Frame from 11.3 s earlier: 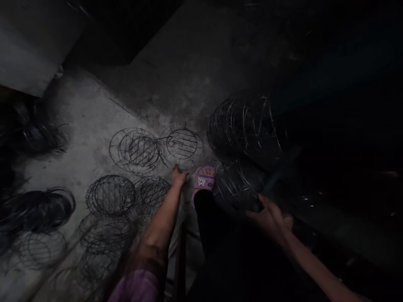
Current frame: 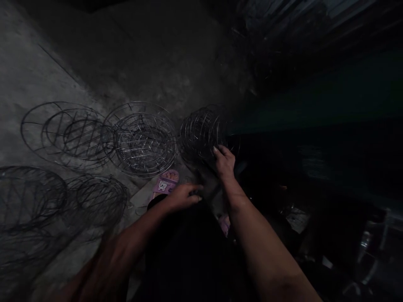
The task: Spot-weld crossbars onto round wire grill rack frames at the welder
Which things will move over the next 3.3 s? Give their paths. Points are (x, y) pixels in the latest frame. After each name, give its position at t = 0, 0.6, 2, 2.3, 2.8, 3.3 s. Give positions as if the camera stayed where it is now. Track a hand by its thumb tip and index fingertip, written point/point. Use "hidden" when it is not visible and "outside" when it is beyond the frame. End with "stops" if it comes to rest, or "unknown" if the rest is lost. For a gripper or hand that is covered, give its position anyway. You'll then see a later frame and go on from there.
round wire rack with crossbars: (208, 136) (205, 137) (223, 149) (168, 124) (104, 111) (90, 109)
left hand: (200, 201)/(206, 191) (226, 156)/(204, 137) unknown
right hand: (215, 148)/(213, 147) (217, 167)/(212, 168) (207, 198)/(203, 193) (206, 194)/(207, 178) (193, 156)/(203, 142) (197, 142)/(203, 136)

